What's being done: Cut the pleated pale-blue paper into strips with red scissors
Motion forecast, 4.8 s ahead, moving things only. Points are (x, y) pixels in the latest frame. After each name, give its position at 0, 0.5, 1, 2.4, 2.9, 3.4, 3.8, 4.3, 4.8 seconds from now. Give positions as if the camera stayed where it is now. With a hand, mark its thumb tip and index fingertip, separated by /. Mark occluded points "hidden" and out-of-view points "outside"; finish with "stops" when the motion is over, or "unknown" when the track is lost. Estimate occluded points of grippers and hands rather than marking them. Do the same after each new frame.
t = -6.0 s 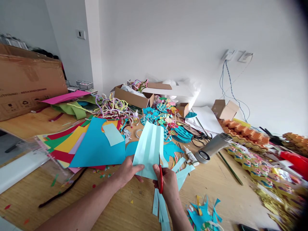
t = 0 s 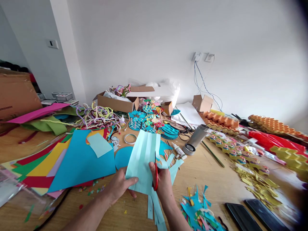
pleated pale-blue paper sheet: (143, 161) (144, 162) (144, 163) (145, 165) (143, 165) (134, 174) (133, 176) (133, 176) (135, 178)
red-handled scissors: hidden hidden (158, 170) (159, 169) (159, 170) (152, 175) (151, 175) (152, 174) (152, 173)
left hand: (140, 176)/(142, 168) (141, 177)/(143, 168) (141, 178)/(143, 169) (142, 180)/(144, 170) (139, 175)/(140, 167) (130, 163)/(135, 158) (133, 166)/(135, 161) (133, 167)/(135, 159) (135, 169)/(138, 161)

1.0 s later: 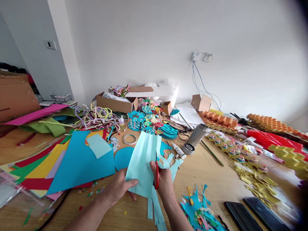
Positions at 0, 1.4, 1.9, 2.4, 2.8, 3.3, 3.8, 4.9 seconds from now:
pleated pale-blue paper sheet: (143, 163) (144, 165) (142, 165) (133, 174) (132, 176) (133, 176) (135, 178) (135, 177)
red-handled scissors: (157, 170) (159, 169) (158, 169) (151, 175) (150, 175) (151, 174) stops
left hand: (141, 178)/(143, 169) (141, 180)/(144, 170) (138, 175)/(139, 168) (130, 163)/(134, 158) (132, 166)/(134, 161) (133, 167)/(134, 159) (135, 169)/(137, 161) (136, 169)/(137, 162)
right hand: (151, 160)/(150, 169) (153, 160)/(152, 167) (152, 160)/(154, 172) (143, 169)/(151, 177) (141, 169)/(147, 178) unknown

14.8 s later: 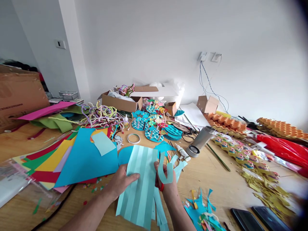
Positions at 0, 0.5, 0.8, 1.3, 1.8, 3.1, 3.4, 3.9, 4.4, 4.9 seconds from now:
pleated pale-blue paper sheet: (139, 184) (131, 166) (130, 166) (131, 164) (135, 150) (131, 147) stops
red-handled scissors: (161, 173) (163, 165) (167, 162) (150, 176) (155, 170) (149, 176) stops
left hand: (141, 173)/(143, 165) (130, 159)/(129, 157) (129, 158)/(127, 156) (129, 158)/(130, 154) (135, 164)/(135, 158) (133, 160)/(132, 155) stops
right hand: (154, 161)/(154, 173) (162, 165)/(163, 163) (163, 161)/(165, 162) (142, 175)/(148, 178) (149, 166)/(150, 169) (142, 172)/(149, 181) stops

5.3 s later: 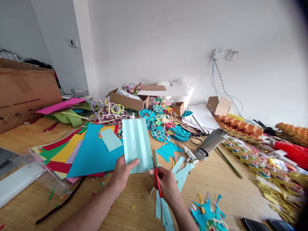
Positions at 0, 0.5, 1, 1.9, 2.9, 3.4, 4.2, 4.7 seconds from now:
pleated pale-blue paper sheet: (137, 146) (137, 145) (138, 146) (140, 148) (142, 149) (144, 151) stops
left hand: (139, 159)/(137, 149) (139, 158)/(138, 150) (141, 159)/(141, 154) (142, 161)/(142, 155) (143, 163)/(143, 156) (145, 165)/(145, 158) stops

